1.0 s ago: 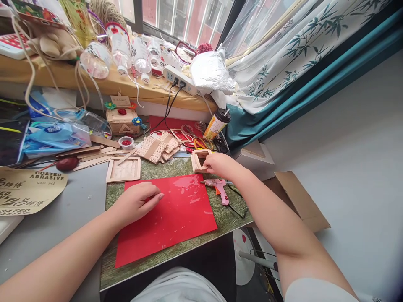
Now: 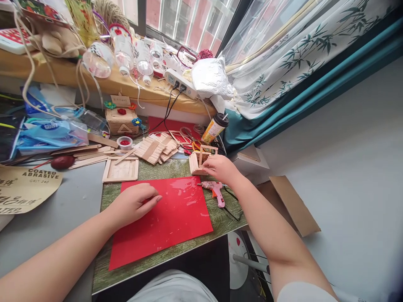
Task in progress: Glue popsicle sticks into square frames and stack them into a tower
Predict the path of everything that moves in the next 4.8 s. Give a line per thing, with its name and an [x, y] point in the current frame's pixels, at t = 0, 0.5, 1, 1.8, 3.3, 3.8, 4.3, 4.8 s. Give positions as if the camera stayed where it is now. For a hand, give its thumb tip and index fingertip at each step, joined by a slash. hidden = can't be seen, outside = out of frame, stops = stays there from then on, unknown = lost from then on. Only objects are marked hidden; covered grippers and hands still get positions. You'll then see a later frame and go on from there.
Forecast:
right hand: [203, 168]/[203, 170] [201, 169]/[203, 171] [202, 169]/[203, 170] [203, 169]/[204, 171] [201, 175]/[201, 170] stops

